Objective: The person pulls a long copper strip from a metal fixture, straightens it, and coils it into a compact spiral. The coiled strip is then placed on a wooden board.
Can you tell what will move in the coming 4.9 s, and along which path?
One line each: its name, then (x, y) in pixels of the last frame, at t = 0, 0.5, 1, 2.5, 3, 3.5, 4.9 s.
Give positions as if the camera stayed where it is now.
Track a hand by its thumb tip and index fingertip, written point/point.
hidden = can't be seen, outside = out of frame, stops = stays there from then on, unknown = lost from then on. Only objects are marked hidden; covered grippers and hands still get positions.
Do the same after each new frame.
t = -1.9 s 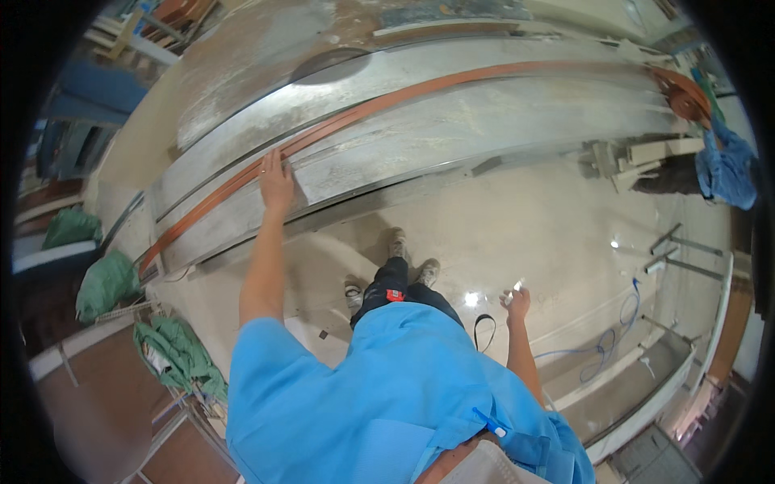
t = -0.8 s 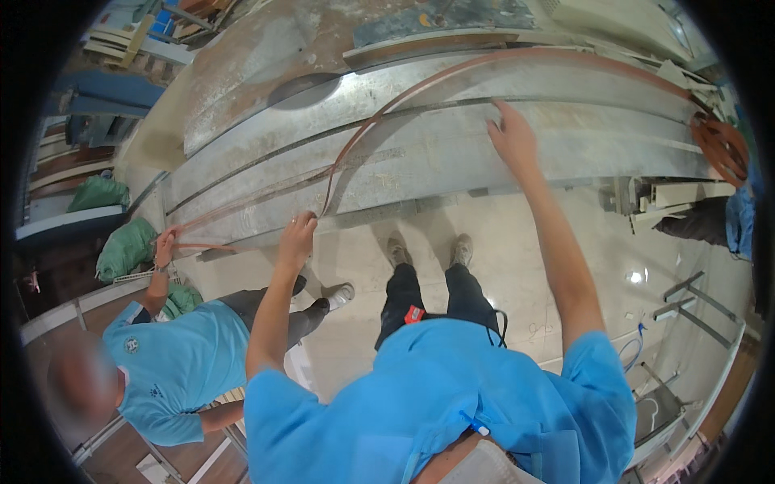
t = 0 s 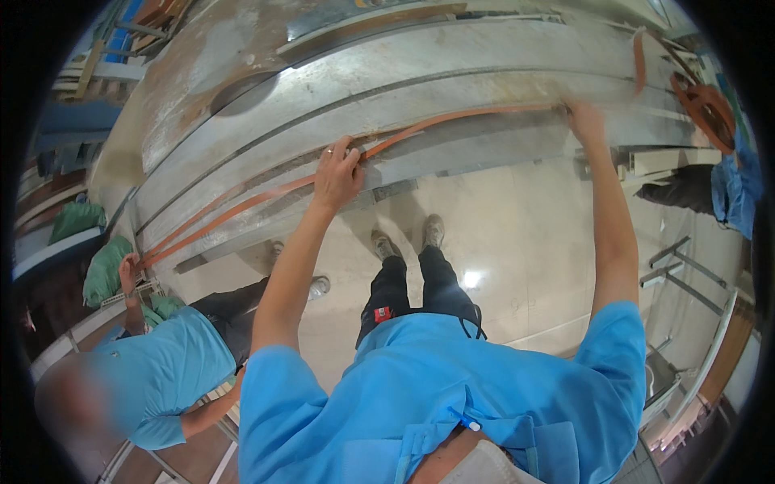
copper-brown strip roll: (466, 114) (454, 122) (472, 117) (501, 115) (515, 119) (544, 116) (608, 111)
cut length of copper-brown strip: (218, 203) (250, 194) (258, 193) (268, 191) (268, 199) (248, 236) (228, 303)
small utility knife: (464, 106) (478, 122) (430, 131) (472, 114) (505, 78) stops
left hand: (356, 161)/(355, 154) (382, 148)/(372, 150) (408, 147)/(408, 136) (413, 145)/(409, 134) (403, 155)/(394, 142) (409, 182)/(412, 190) (341, 286)/(329, 276)
right hand: (572, 110)/(564, 94) (479, 131)/(480, 128) (431, 132)/(439, 135) (468, 123)/(475, 123) (446, 139)/(444, 122) (451, 171)/(458, 159) (544, 188)/(546, 182)

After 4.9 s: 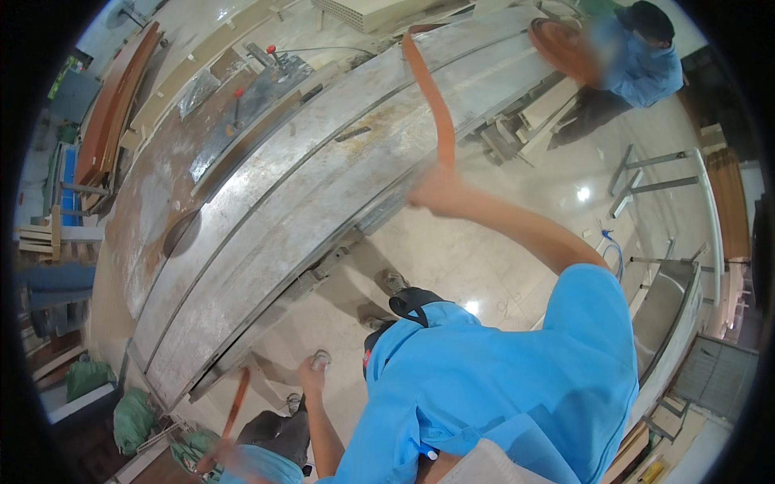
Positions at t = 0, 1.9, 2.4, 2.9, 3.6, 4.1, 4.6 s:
copper-brown strip roll: (436, 103) (595, 25) (587, 27) (580, 28) (619, 49) (597, 52) (566, 46)
left hand: (323, 361)/(311, 356) outside unknown
right hand: (420, 201)/(420, 195) (578, 46)/(582, 41) (605, 42)/(612, 43) (557, 38)/(556, 33) (560, 110)/(541, 97) (604, 143)/(600, 142) (672, 187)/(668, 182)

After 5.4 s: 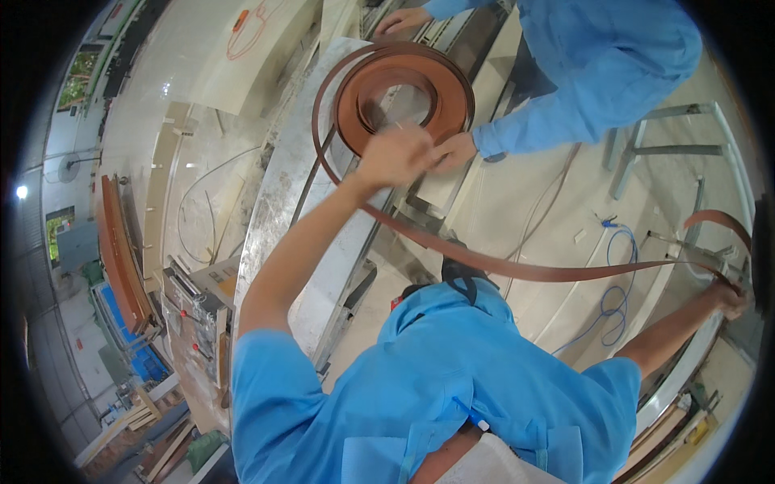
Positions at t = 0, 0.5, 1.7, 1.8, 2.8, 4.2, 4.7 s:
copper-brown strip roll: (402, 104) (395, 113) (397, 121) (396, 123) (342, 218) (312, 261) (326, 238)
left hand: (424, 152)/(421, 140) (354, 117)/(332, 104) (366, 118)/(339, 100) (364, 121)/(337, 105) (311, 245)/(291, 225) (389, 278)/(411, 283) (243, 304)/(239, 305)

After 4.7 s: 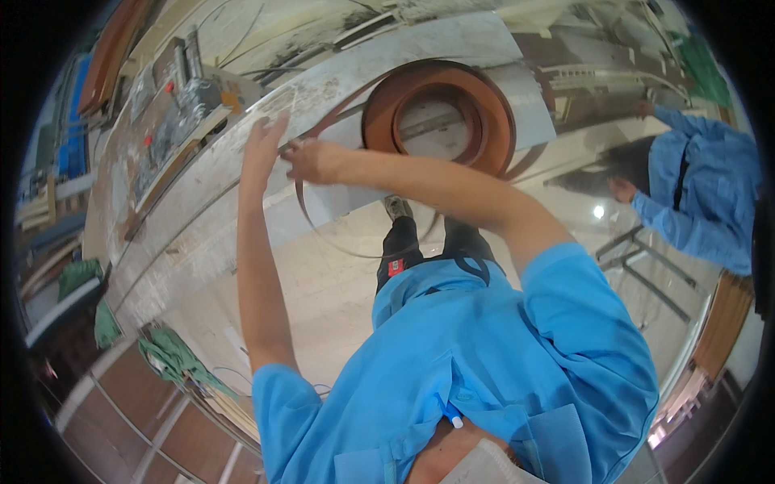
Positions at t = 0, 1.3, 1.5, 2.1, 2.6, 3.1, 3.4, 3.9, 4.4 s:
left hand: (288, 112)/(266, 113) (343, 78)/(333, 87) (310, 152)/(301, 165) (369, 215)/(368, 222) (359, 167)/(344, 167) (374, 180)/(361, 174) (383, 145)/(359, 125) (394, 142)/(366, 119) (398, 138)/(363, 129)
right hand: (302, 180)/(291, 167) (555, 141)/(557, 143) (524, 162)/(526, 155) (509, 211)/(480, 205) (604, 185)/(606, 184) (435, 45)/(436, 37) (413, 149)/(426, 131) (420, 170)/(434, 164) (417, 165)/(431, 153)

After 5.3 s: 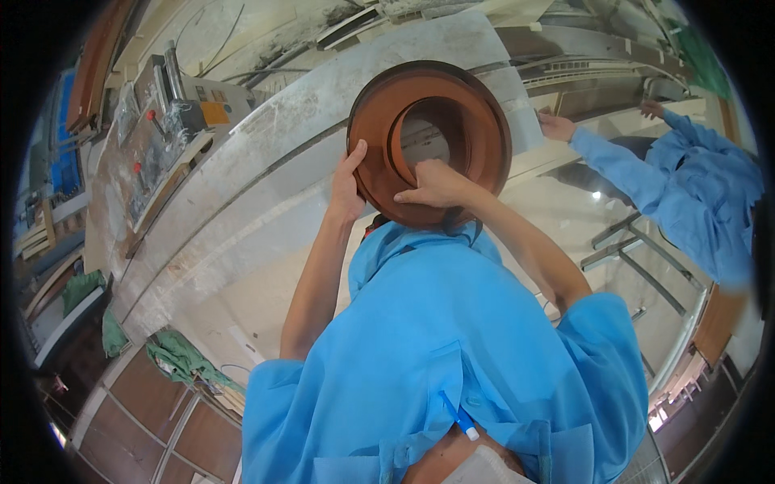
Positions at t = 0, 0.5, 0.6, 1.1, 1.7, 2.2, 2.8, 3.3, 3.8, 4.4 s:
copper-brown strip roll: (429, 144) (437, 135) (425, 131) (357, 123) (379, 120) (384, 117) (356, 122) (359, 126) (353, 121) (345, 132)
left hand: (359, 142)/(371, 140) (372, 139)/(379, 128) (360, 132)/(365, 120) (340, 116)/(338, 99) (366, 138)/(360, 113) (358, 123)/(358, 102) (302, 126)/(306, 109) (313, 155)/(317, 126) (303, 145)/(309, 123) (296, 170)/(306, 148)
right hand: (401, 200)/(421, 190) (397, 186)/(402, 163) (388, 181)/(385, 157) (369, 114)/(344, 123) (392, 78)/(357, 97) (386, 86)/(361, 90) (359, 136)/(350, 113) (420, 60)/(425, 37) (357, 91)/(357, 72) (325, 123)/(311, 78)

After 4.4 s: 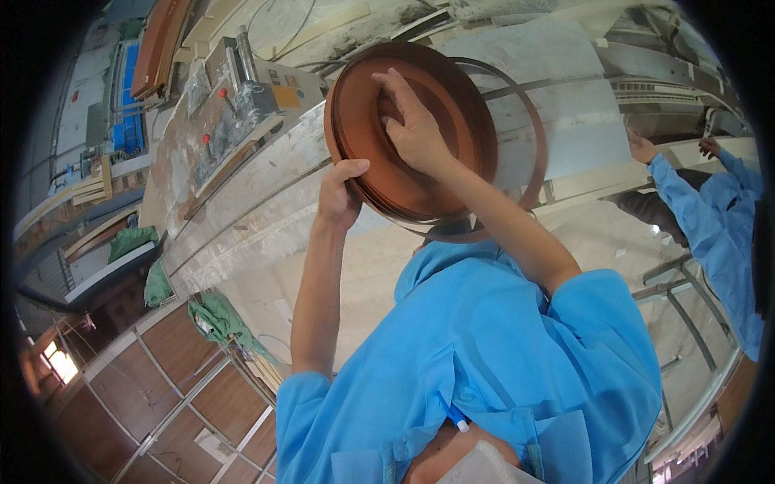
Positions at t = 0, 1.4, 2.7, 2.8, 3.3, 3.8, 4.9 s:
copper-brown strip roll: (411, 131) (423, 131) (400, 195) (380, 220) (297, 307) (345, 345) (620, 423)
left hand: (361, 161)/(373, 142) (362, 158)/(405, 117) (329, 232)/(381, 169) (303, 261)/(357, 195) (258, 383)/(267, 338) (312, 396)/(334, 364) (626, 432)/(612, 428)
right hand: (393, 120)/(381, 77) (416, 190)/(413, 155) (531, 115)/(537, 97) (543, 127)/(550, 110) (378, 261)/(375, 257) (381, 281)/(360, 276) (648, 425)/(653, 405)

